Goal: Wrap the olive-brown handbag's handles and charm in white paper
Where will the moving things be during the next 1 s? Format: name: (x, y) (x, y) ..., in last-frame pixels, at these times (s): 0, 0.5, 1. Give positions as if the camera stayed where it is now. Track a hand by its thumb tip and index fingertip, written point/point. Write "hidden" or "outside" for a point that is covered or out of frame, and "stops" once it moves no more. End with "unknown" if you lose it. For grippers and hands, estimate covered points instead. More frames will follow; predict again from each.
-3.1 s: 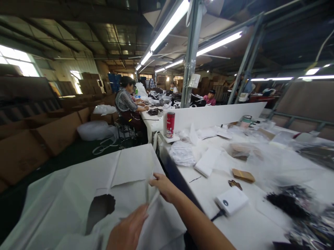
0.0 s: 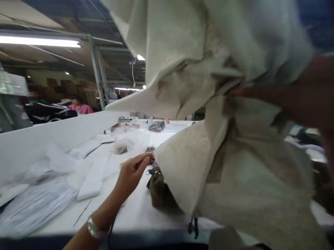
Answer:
white wrapping paper sheet: hidden (152, 108) (171, 174)
olive-brown handbag: (164, 194) (181, 191) (186, 201)
left hand: (151, 158)/(154, 155) (183, 204)/(191, 193) (178, 193)/(192, 186)

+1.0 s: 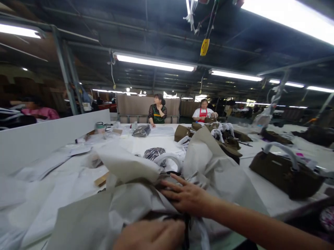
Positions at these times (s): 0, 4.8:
olive-brown handbag: (175, 222) (176, 201)
left hand: (165, 216)/(181, 204) (171, 179)/(175, 174)

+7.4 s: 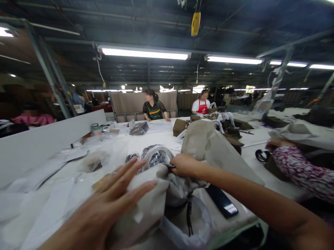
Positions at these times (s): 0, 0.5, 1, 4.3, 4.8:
white wrapping paper sheet: (175, 177) (160, 180) (153, 181) (175, 171) (206, 171)
olive-brown handbag: (175, 212) (161, 215) (161, 215) (158, 220) (152, 207)
right hand: (172, 169)/(174, 168) (152, 197)/(134, 184) (147, 210)/(128, 197) (145, 205)/(139, 208) (232, 195)/(230, 205)

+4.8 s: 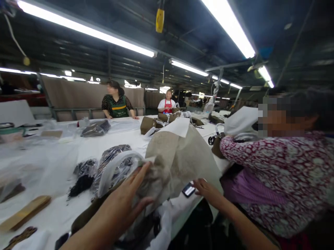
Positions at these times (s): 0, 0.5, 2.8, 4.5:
white wrapping paper sheet: (172, 163) (163, 154) (153, 191) hidden
olive-brown handbag: (115, 219) (137, 200) hidden (146, 202)
left hand: (147, 195)/(147, 165) (165, 163)/(152, 145) unknown
right hand: (192, 178)/(191, 188) (155, 175)/(147, 169) (153, 180)/(151, 179) (146, 183)/(143, 182)

